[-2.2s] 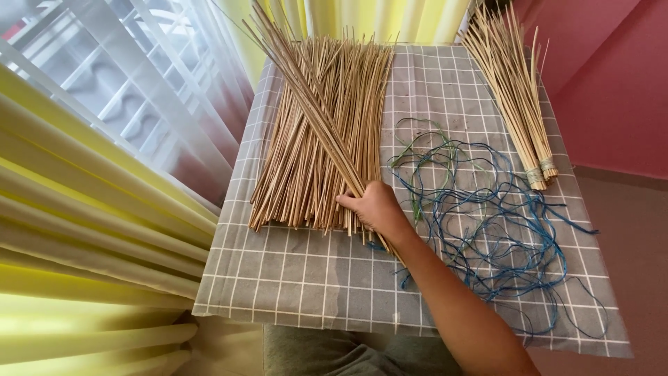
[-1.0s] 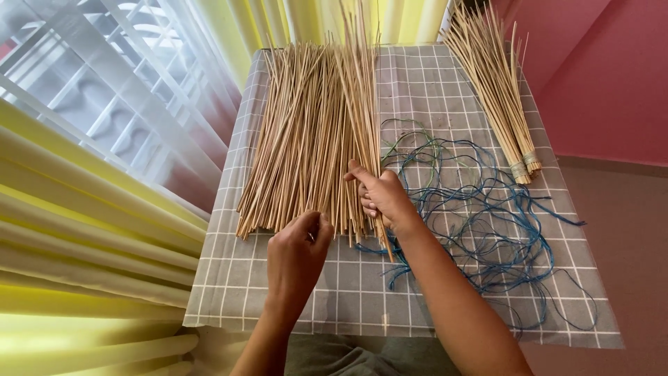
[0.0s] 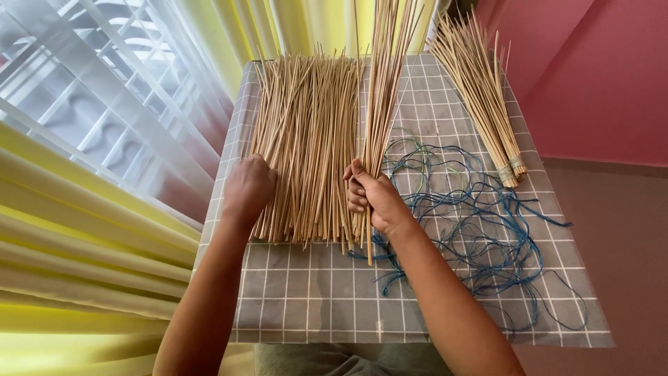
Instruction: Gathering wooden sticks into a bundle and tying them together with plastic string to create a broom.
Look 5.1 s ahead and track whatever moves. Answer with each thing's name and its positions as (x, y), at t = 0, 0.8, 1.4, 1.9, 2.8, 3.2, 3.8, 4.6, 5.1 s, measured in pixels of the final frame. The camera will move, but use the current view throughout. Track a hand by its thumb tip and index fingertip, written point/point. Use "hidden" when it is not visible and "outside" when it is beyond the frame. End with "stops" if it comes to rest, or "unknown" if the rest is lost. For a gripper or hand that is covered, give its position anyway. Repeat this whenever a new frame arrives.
untied bundle of wooden sticks: (378, 120) (352, 127) (378, 123) (378, 120) (335, 124) (326, 120) (315, 86) (329, 92) (335, 88)
left hand: (274, 174)/(266, 180) (334, 163)/(336, 165) (330, 181)/(321, 182) (331, 176)/(324, 180) (338, 126)/(342, 133) (350, 119)/(355, 133) (343, 73)/(344, 86) (363, 97)/(359, 112) (365, 95)/(362, 110)
right hand: (355, 159)/(345, 178) (338, 167)/(339, 186) (356, 158)/(349, 175) (357, 159)/(350, 175) (329, 178)/(333, 197) (326, 186)/(331, 202) (368, 152)/(334, 160) (357, 161)/(339, 173) (347, 173)/(347, 195)

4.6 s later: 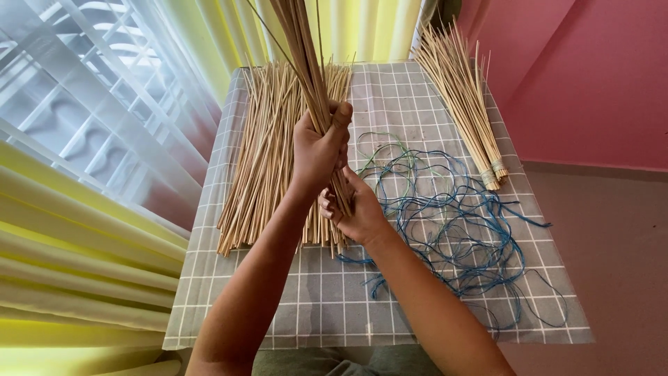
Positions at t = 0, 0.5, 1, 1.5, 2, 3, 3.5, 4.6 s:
untied bundle of wooden sticks: (316, 99) (322, 96) (332, 104) (309, 109) (314, 118) (361, 116) (362, 116) (391, 121)
left hand: (348, 104)/(346, 119) (351, 103)/(348, 117) (362, 118)/(354, 153) (337, 114)/(326, 145) (340, 134)/(345, 173) (303, 194)/(294, 197) (305, 178)/(302, 183) (319, 184)/(315, 191)
right hand: (344, 167)/(328, 178) (335, 178)/(335, 200) (362, 168)/(342, 172) (334, 178)/(317, 195) (317, 204)/(317, 207) (339, 174)/(351, 190) (337, 170)/(338, 186) (352, 157)/(347, 173)

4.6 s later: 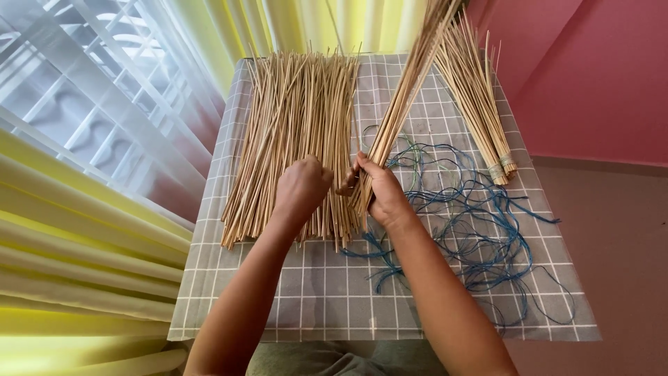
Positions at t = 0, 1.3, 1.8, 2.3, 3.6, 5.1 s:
untied bundle of wooden sticks: (398, 113) (410, 111) (424, 98) (417, 84) (351, 114) (373, 100)
left hand: (324, 177)/(319, 184) (334, 99)/(331, 99) outside outside (276, 7)/(289, 4) (327, 156)/(332, 167)
right hand: (357, 150)/(352, 167) (365, 153)/(357, 165) (373, 149)/(365, 158) (383, 143)/(352, 152) (330, 177)/(323, 192) (347, 146)/(347, 160)

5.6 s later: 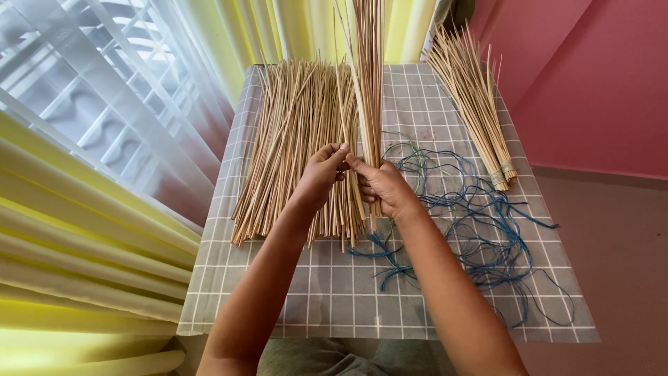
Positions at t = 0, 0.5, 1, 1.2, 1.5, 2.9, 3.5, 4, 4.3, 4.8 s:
untied bundle of wooden sticks: (369, 104) (385, 106) (348, 110) (340, 105) (335, 109) (403, 116) (389, 112) (376, 112) (390, 114) (409, 114)
left hand: (346, 144)/(347, 151) (339, 165)/(336, 169) (365, 108)/(376, 112) (370, 97)/(354, 130) (359, 105)/(354, 135) (387, 230)/(367, 216) (336, 187)/(326, 190) (346, 159)/(347, 166) (354, 157)/(354, 162) (335, 181)/(340, 177)
right hand: (345, 155)/(356, 170) (361, 151)/(361, 168) (346, 181)/(349, 198) (343, 183)/(350, 194) (341, 187)/(348, 203) (374, 155)/(382, 184) (364, 163)/(372, 188) (358, 161)/(362, 185) (363, 162)/(369, 178) (379, 157)/(373, 165)

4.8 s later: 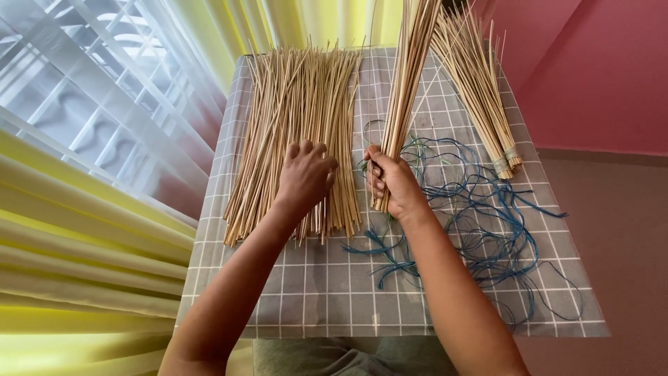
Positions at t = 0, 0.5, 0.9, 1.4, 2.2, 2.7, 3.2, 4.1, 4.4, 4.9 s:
untied bundle of wooden sticks: (401, 102) (400, 101) (399, 102) (400, 102) (401, 104) (401, 101) (374, 102) (404, 102) stops
left hand: (328, 176)/(333, 171) (341, 169)/(332, 169) (336, 164)/(330, 169) (331, 142)/(329, 145) (346, 178)/(330, 184) (331, 181)/(321, 187) (356, 183)/(353, 187) (350, 169)/(337, 164) (347, 166)/(333, 164) (345, 166)/(334, 167)
right hand: (371, 149)/(366, 159) (369, 149)/(363, 159) (369, 149)/(364, 159) (367, 150)/(363, 158) (366, 148)/(360, 153) (369, 146)/(362, 154) (353, 153)/(353, 169) (372, 147)/(367, 161) stops

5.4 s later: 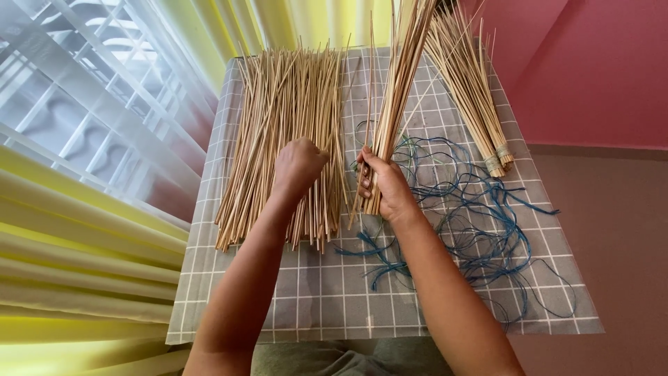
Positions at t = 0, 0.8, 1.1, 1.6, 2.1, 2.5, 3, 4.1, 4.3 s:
untied bundle of wooden sticks: (396, 102) (388, 104) (385, 104) (408, 105) (411, 106) (392, 103) (382, 88) (359, 99) (363, 95)
left hand: (322, 159)/(317, 171) (291, 151)/(285, 154) (340, 134)/(338, 134) (340, 164)/(349, 165) (327, 154)/(332, 152) (337, 123)/(351, 126) (395, 115)/(405, 75) (392, 125)/(382, 127) (390, 114)/(385, 131)
right hand: (363, 149)/(358, 162) (357, 151)/(352, 165) (354, 148)/(348, 163) (370, 141)/(362, 158) (374, 141)/(367, 156) (366, 141)/(356, 162) (345, 163)/(358, 183) (327, 179)/(337, 165) (332, 175)/(341, 179)

